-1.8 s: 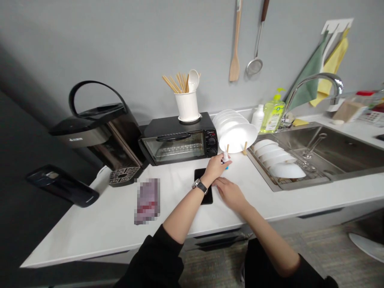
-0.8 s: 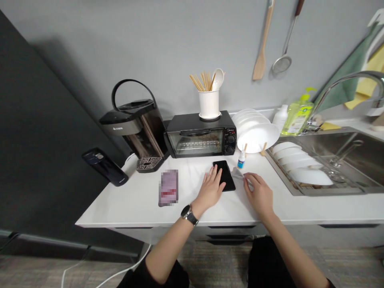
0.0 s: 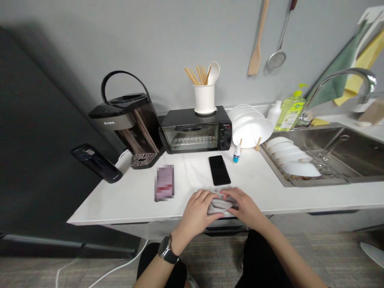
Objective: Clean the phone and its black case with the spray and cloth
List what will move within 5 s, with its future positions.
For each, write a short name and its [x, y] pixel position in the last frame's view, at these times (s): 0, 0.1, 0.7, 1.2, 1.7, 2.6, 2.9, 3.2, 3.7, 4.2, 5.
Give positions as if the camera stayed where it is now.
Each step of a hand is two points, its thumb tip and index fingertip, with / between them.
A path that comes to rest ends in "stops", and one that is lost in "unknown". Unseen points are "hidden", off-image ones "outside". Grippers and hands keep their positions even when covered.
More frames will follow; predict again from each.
light gray cleaning cloth: [220, 203] [219, 204] [222, 197] [222, 193] [222, 206] [221, 205] [225, 202] [225, 202] [223, 201] [222, 200] [218, 196]
left hand: [224, 215]/[220, 198] [222, 214]/[218, 201] [217, 196]/[218, 196] [215, 189]/[217, 189] [215, 224]/[217, 223] [213, 219]/[216, 220] [220, 210]/[224, 198] [215, 198]/[215, 180] [215, 192]/[215, 175] [215, 201]/[212, 182] [215, 196]/[211, 175]
right hand: [224, 206]/[220, 194] [224, 207]/[221, 198] [227, 195]/[229, 197] [229, 192]/[231, 193] [237, 225]/[233, 223] [229, 219]/[222, 199] [231, 203]/[225, 189] [220, 188]/[217, 175] [230, 191]/[227, 175] [231, 197]/[228, 186] [220, 191]/[219, 175]

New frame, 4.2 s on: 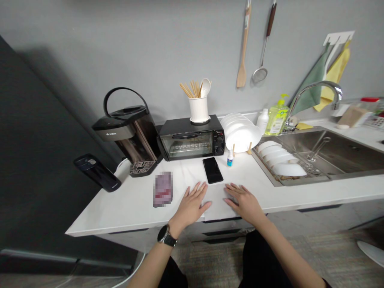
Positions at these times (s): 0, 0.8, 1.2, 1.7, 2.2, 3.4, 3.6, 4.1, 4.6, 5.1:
small white spray bottle with blue label: [230, 158] [230, 158] [230, 158] [230, 158] [244, 157] [253, 195] [232, 200] [241, 187] [233, 189] [227, 191]
left hand: [212, 204]/[209, 186] [211, 199]/[207, 179] [217, 207]/[212, 182] outside [219, 191]/[218, 175] [199, 178]/[200, 178] [201, 179]/[201, 179] [206, 183]/[203, 180] stops
right hand: [227, 200]/[223, 189] [216, 194]/[214, 179] [224, 194]/[223, 182] unknown

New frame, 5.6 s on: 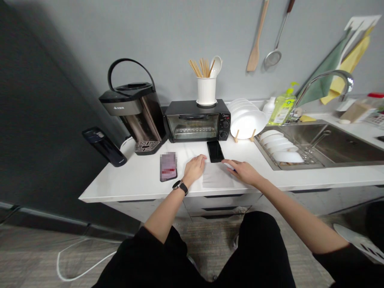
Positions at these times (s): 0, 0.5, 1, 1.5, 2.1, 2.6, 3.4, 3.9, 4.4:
small white spray bottle with blue label: [232, 169] [233, 185] [238, 182] [239, 147] [241, 142] stops
left hand: [203, 159]/[206, 159] [226, 181]/[226, 167] [234, 174]/[236, 163] [222, 152]/[219, 141] [212, 149]/[206, 145] [211, 155]/[207, 145] [213, 156]/[213, 141] stops
right hand: [227, 170]/[222, 162] [226, 189]/[217, 175] [231, 186]/[226, 168] [235, 147]/[233, 142] [234, 146]/[249, 132] [219, 143]/[214, 143] [222, 137]/[217, 143] [223, 137]/[219, 142] unknown

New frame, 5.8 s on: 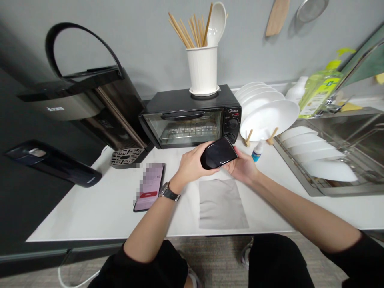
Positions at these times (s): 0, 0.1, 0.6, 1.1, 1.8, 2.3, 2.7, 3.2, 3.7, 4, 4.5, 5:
light gray cleaning cloth: [221, 204] [221, 204] [221, 204] [221, 204] [221, 204] [221, 204] [221, 204] [221, 204] [221, 204] [221, 204] [237, 141] [202, 162]
black smartphone: [218, 154] [218, 154] [219, 154] [219, 153] [210, 146] [192, 143] [212, 154] [211, 164] [225, 163] stops
black translucent phone case: [218, 154] [218, 154] [219, 154] [219, 153] [225, 152] [228, 172] [232, 174] [228, 173] [222, 167] [205, 157] [213, 162] [197, 146]
left hand: [217, 169]/[214, 141] [218, 170]/[215, 140] [219, 168]/[217, 139] [219, 168]/[216, 139] [217, 162]/[204, 132] [206, 152]/[192, 127] [213, 166]/[211, 146] [217, 171]/[221, 155] [219, 159]/[227, 157] [193, 141]/[212, 143] [203, 144]/[222, 150] [190, 144]/[206, 142]
right hand: [230, 147]/[224, 149] [230, 147]/[225, 149] [231, 146]/[225, 149] [232, 144]/[227, 148] [232, 142]/[227, 148] [231, 145]/[228, 152] [236, 150]/[231, 153] [231, 152]/[227, 153] [228, 147]/[224, 145] [227, 178]/[229, 171] [228, 153]/[229, 156] [205, 187]/[196, 176]

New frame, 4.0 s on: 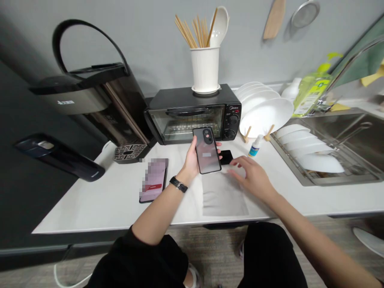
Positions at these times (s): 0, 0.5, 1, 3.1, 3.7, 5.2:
light gray cleaning cloth: [223, 194] [238, 133] [204, 155] [209, 158] [213, 148] [207, 163]
black translucent phone case: [207, 150] [214, 156] [198, 141] [208, 145] [212, 161] [200, 141]
left hand: [196, 135]/[213, 137] [204, 139]/[223, 144] [192, 139]/[207, 137] [198, 138]/[213, 139] [204, 139]/[216, 139] [189, 134]/[206, 131]
right hand: [228, 169]/[229, 163] [229, 146]/[229, 149] [207, 178]/[199, 168] [207, 178]/[200, 158] [207, 165]/[210, 142] [209, 167]/[200, 157]

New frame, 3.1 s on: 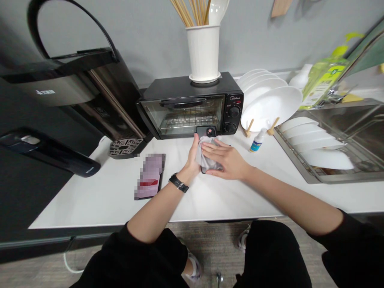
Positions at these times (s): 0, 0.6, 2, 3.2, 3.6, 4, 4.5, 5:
light gray cleaning cloth: [208, 154] [212, 143] [205, 160] [203, 160] [209, 146] [211, 149] [202, 151] [204, 159]
black translucent phone case: [207, 140] [212, 157] [198, 136] [201, 141] [209, 150] [203, 143] [196, 134] hidden
left hand: [197, 132]/[212, 134] [203, 134]/[216, 134] [186, 128]/[205, 124] [192, 132]/[206, 129] [198, 132]/[211, 128] unknown
right hand: [205, 175]/[198, 153] [206, 161]/[209, 137] [208, 163]/[199, 153] [204, 175]/[197, 157] [204, 165]/[207, 137] [204, 168]/[205, 143] [203, 170]/[202, 144] [203, 181]/[198, 157]

